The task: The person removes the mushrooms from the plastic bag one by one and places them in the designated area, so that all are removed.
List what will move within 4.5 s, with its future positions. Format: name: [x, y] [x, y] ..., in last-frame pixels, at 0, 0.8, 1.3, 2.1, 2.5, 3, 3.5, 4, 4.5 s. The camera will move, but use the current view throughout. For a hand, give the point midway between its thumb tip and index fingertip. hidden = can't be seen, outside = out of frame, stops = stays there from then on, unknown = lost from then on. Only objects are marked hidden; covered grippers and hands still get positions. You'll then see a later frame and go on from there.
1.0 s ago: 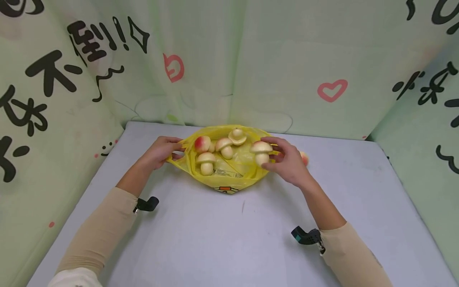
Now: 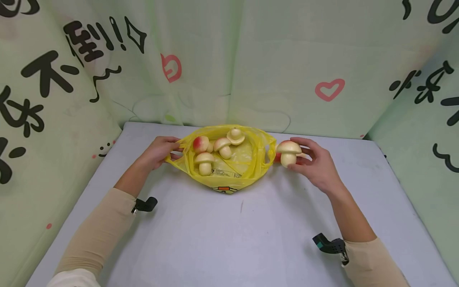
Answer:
cream toy mushroom with red-tipped cap: [288, 152] [310, 154] [316, 157] [319, 159] [316, 160] [314, 160] stops
right hand: [294, 152] [315, 153] [321, 154] [323, 156] [320, 157] [318, 157] [317, 156] [316, 155] [320, 150]

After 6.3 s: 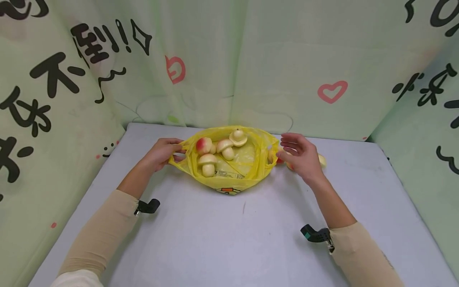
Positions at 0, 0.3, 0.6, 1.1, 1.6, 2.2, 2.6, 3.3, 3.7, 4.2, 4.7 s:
right hand: [284, 143] [276, 145] [265, 147] [256, 149] [245, 152] [230, 158] [223, 161] [214, 166] stops

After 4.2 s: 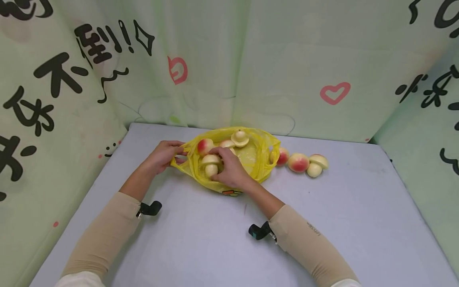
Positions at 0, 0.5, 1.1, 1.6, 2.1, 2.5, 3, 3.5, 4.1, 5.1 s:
cream toy mushroom with red-tipped cap: [211, 165] [213, 164] [226, 154] [233, 154] [247, 155] [261, 158] [277, 166] [285, 172] [281, 174] [279, 174]
right hand: [217, 166] [218, 165] [230, 156] [238, 154] [253, 156] [267, 159] [282, 165] [290, 173] [286, 174] [283, 172]

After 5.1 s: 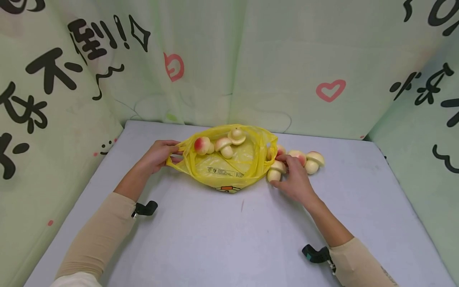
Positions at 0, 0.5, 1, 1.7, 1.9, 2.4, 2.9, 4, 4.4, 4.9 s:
right hand: [280, 170] [280, 168] [281, 164] [275, 157] [271, 154] [259, 146] [250, 139] [245, 134] stops

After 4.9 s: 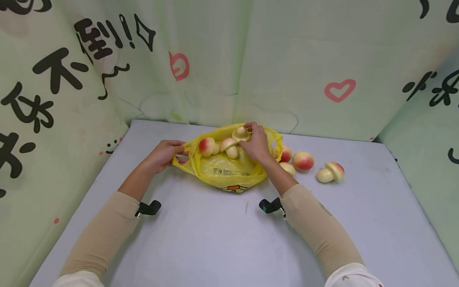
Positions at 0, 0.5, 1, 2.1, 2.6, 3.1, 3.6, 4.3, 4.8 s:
cream toy mushroom with red-tipped cap: [241, 134] [241, 134] [240, 133] [240, 133] [240, 131] [239, 133] [243, 138] [263, 150] [279, 156]
right hand: [249, 134] [248, 134] [247, 134] [247, 134] [247, 133] [248, 134] [252, 139] [271, 150] [287, 156]

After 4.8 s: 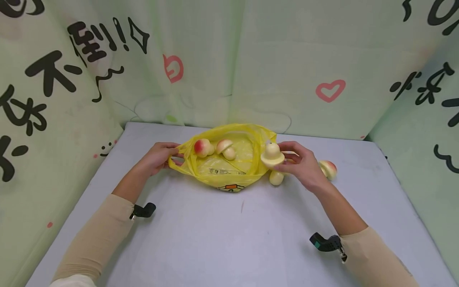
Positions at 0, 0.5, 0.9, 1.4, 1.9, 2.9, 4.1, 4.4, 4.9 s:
cream toy mushroom with red-tipped cap: [273, 155] [292, 161] [300, 167] [301, 175] stops
right hand: [280, 155] [300, 160] [308, 167] [308, 173] [307, 174] [306, 175] [302, 162] [292, 157] [269, 152]

